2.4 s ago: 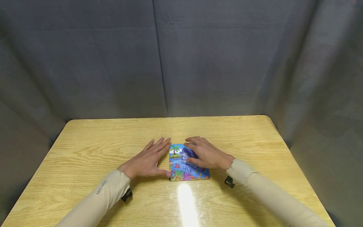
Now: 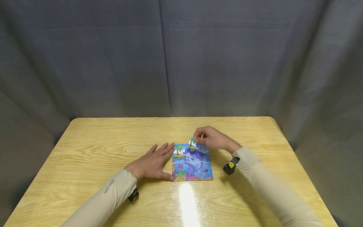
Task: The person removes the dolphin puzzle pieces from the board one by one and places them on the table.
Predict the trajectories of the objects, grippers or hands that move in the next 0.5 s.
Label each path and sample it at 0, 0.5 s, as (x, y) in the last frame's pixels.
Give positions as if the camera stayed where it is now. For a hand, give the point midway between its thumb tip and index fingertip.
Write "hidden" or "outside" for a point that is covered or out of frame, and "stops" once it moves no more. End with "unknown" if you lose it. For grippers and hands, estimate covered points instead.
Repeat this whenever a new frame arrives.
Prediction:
palm tree puzzle piece: (193, 143) (216, 143)
right hand: (195, 140) (216, 138)

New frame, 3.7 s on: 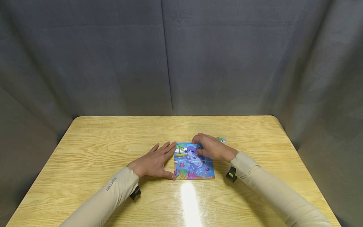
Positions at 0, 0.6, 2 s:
dolphin head puzzle piece: (192, 148) (202, 143) (233, 143)
right hand: (194, 147) (202, 140) (231, 139)

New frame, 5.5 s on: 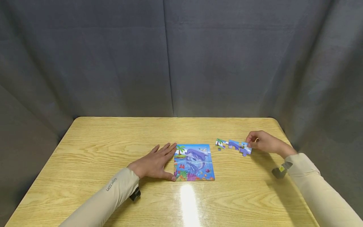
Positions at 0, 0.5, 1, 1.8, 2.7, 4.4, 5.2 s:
island and water puzzle piece: (180, 160) (180, 160) (180, 160) (180, 160) (180, 160) (208, 149) (220, 156)
right hand: (244, 143) (244, 142) (236, 142) (199, 149) (186, 158) (209, 145) (220, 151)

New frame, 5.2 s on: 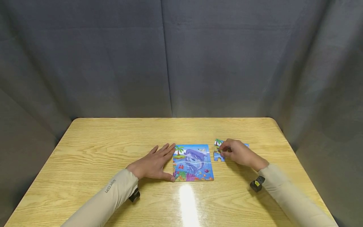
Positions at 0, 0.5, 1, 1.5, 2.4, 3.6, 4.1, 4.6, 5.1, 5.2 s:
dolphin body puzzle piece: (192, 161) (192, 161) (192, 161) (192, 161) (192, 159) (206, 152) (223, 153) (230, 156) (232, 158) (232, 158)
right hand: (219, 151) (217, 152) (202, 155) (195, 157) (195, 158) (209, 147) (225, 147) (232, 149) stops

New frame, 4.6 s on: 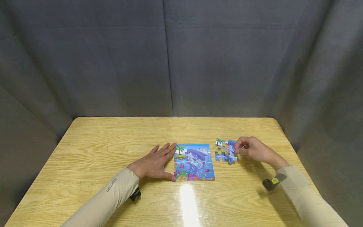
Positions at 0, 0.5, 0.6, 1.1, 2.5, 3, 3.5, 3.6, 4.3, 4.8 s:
blue waves puzzle piece: (205, 160) (205, 160) (205, 160) (205, 160) (205, 160) (204, 159) (203, 159) (203, 159) (226, 153) (243, 156)
right hand: (233, 149) (235, 151) (235, 151) (233, 150) (205, 157) (205, 158) (206, 161) (207, 160) (225, 152) (240, 153)

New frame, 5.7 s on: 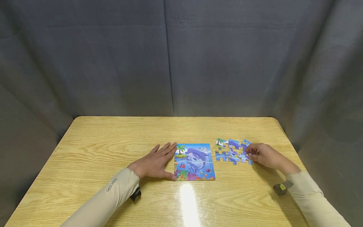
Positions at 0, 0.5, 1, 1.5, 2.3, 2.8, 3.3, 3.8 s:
red fish and coral puzzle piece: (183, 172) (183, 172) (183, 172) (183, 172) (182, 172) (183, 171) (187, 166) (215, 161)
right hand: (243, 153) (244, 153) (223, 153) (195, 158) (186, 170) (187, 166) (192, 159) (218, 157)

